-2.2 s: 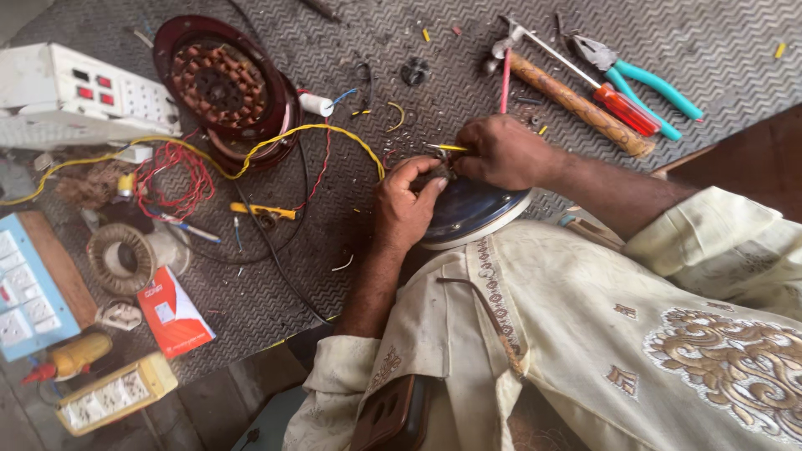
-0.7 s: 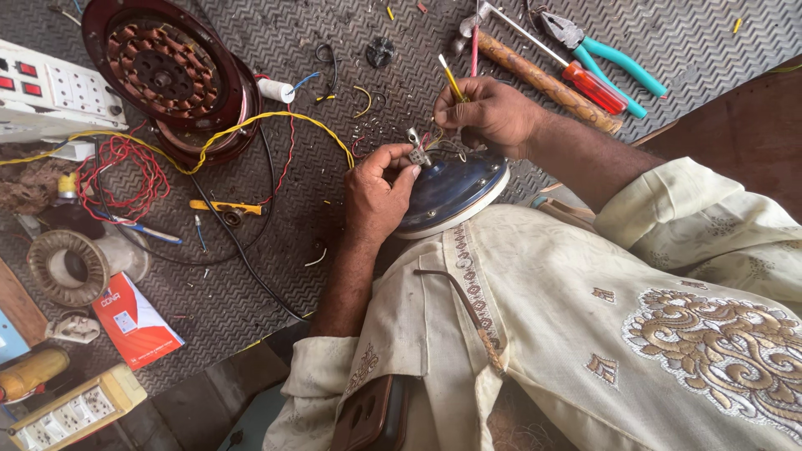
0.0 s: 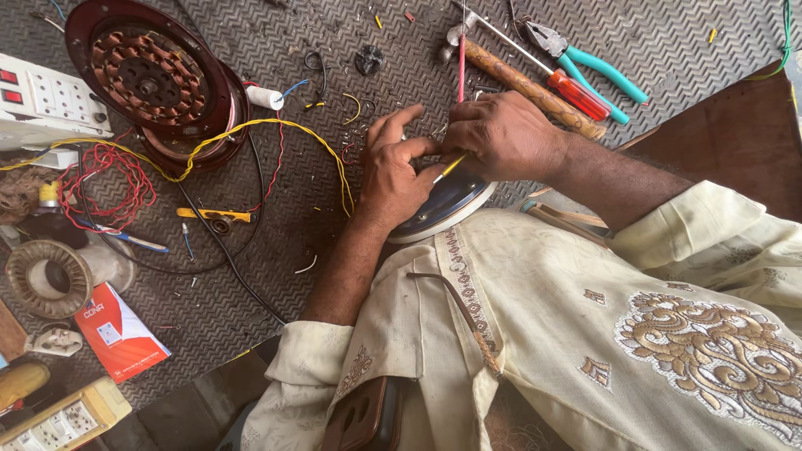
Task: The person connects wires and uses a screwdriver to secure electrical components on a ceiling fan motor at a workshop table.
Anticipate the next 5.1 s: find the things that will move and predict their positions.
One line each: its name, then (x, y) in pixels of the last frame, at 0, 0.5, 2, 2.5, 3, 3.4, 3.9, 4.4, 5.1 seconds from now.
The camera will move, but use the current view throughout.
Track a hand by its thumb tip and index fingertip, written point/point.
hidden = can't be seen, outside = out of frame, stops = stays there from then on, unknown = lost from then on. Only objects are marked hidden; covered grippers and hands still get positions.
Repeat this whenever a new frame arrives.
yellow tester screwdriver: (456, 163) (453, 126) (437, 123) (459, 108) (488, 125) (476, 133) (471, 133) (464, 139) (464, 139)
left hand: (447, 167)/(436, 154) (436, 159)/(433, 161) (408, 153)/(404, 153) (420, 165)/(409, 147) (426, 168)/(420, 139) (424, 162)/(420, 136) stops
right hand: (456, 165)/(451, 149) (448, 163)/(451, 153) (427, 157)/(419, 152) (451, 141)/(439, 127) (501, 129)/(498, 115) (488, 140)/(486, 122) (482, 138)/(483, 124) (475, 147)/(467, 133) (476, 146)/(469, 134)

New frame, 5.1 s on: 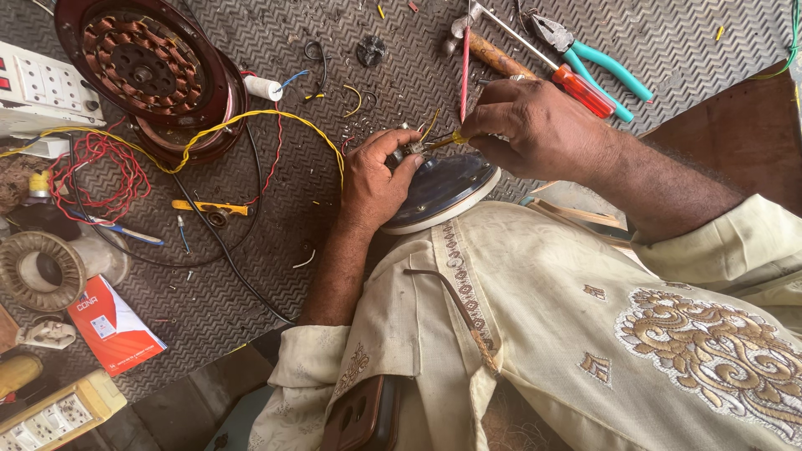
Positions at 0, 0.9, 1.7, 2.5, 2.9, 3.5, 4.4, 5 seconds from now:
yellow tester screwdriver: (461, 137) (458, 138) (507, 90) (450, 154) (449, 145) (442, 116) (427, 121) (420, 122)
left hand: (419, 159)/(415, 136) (418, 159)/(414, 135) (407, 161)/(409, 140) (432, 157)/(419, 154) (420, 162)/(418, 151) (407, 160)/(394, 123) (412, 162)/(405, 144) (413, 163)/(405, 146)
right hand: (473, 144)/(466, 132) (460, 153)/(455, 131) (508, 111)/(504, 99) (437, 171)/(439, 160) (432, 169)/(433, 160) (435, 152)/(426, 148) (430, 155)/(423, 147) (424, 156)/(422, 147)

